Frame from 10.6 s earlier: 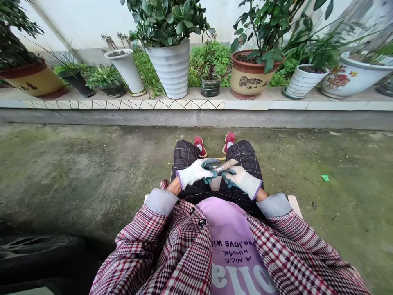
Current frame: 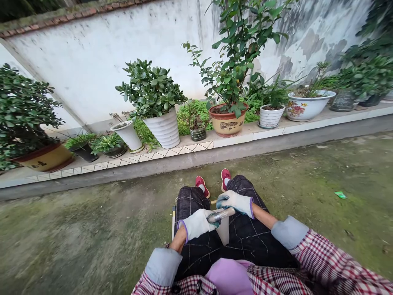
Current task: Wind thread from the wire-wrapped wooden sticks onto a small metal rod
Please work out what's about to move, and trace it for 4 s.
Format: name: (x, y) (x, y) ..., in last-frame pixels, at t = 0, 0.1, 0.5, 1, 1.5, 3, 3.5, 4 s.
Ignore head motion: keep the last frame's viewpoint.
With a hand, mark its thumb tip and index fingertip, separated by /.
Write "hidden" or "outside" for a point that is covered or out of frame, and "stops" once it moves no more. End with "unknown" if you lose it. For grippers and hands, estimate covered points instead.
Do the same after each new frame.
wire-wrapped wooden stick: (221, 215) (213, 203) (212, 209) (221, 214) (213, 203) hidden (210, 201) hidden
left hand: (218, 225)/(216, 226) (215, 215)/(214, 215) (209, 216)/(209, 216) (215, 217)/(214, 219) (211, 213)/(210, 215) unknown
right hand: (220, 208)/(219, 209) (218, 210)/(219, 212) (219, 209)/(218, 211) (218, 208)/(218, 210) (216, 213)/(218, 216) (217, 210)/(218, 212) (217, 217)/(215, 220) (219, 203)/(219, 206)

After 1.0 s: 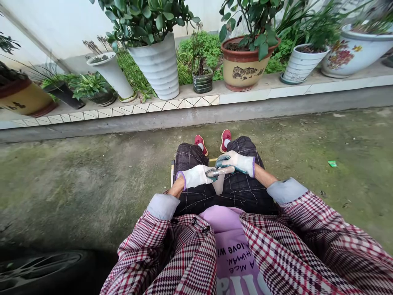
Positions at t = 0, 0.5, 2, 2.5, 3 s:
wire-wrapped wooden stick: (220, 171) (212, 161) hidden (209, 159) hidden
right hand: (218, 165)/(217, 167) (215, 170)/(216, 172) (216, 167)/(217, 169) (215, 173)/(213, 175) (220, 162)/(218, 164)

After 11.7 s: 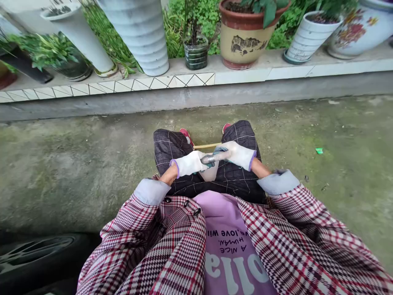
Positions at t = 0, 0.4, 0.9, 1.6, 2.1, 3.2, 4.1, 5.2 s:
wire-wrapped wooden stick: (214, 157) (205, 157) (212, 155) (216, 161) (214, 159) (207, 145) (212, 157) (209, 148)
left hand: (210, 166)/(211, 163) (199, 158)/(199, 159) (211, 163)/(212, 162) (203, 162)/(204, 161) (205, 164)/(204, 166) (205, 155)/(203, 157) (204, 163)/(207, 162) (203, 155)/(205, 154)
right hand: (215, 151)/(213, 156) (209, 163)/(207, 163) (214, 150)/(212, 152) (214, 149)/(212, 151) (213, 149)/(212, 151) (210, 150)/(209, 152) (213, 150)/(210, 151) (213, 149)/(210, 149)

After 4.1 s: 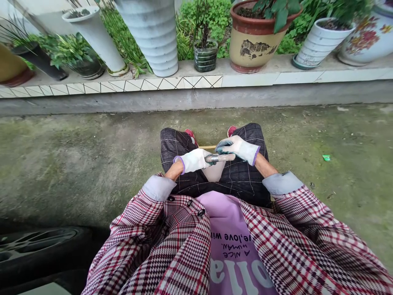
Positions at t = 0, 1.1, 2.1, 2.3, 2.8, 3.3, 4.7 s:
wire-wrapped wooden stick: (219, 157) (216, 149) (219, 161) (212, 143) (212, 161) (211, 144) (213, 161)
left hand: (210, 163)/(212, 162) (209, 155)/(211, 154) (207, 161)/(207, 162) (207, 153)/(207, 153) (205, 160)/(205, 161) (206, 154)/(204, 156) (202, 159)/(202, 160)
right hand: (220, 151)/(216, 151) (220, 150)/(216, 150) (218, 149)/(216, 150) (216, 151)/(213, 152) (216, 157)/(213, 159) (214, 156)/(212, 157) (216, 154)/(214, 155)

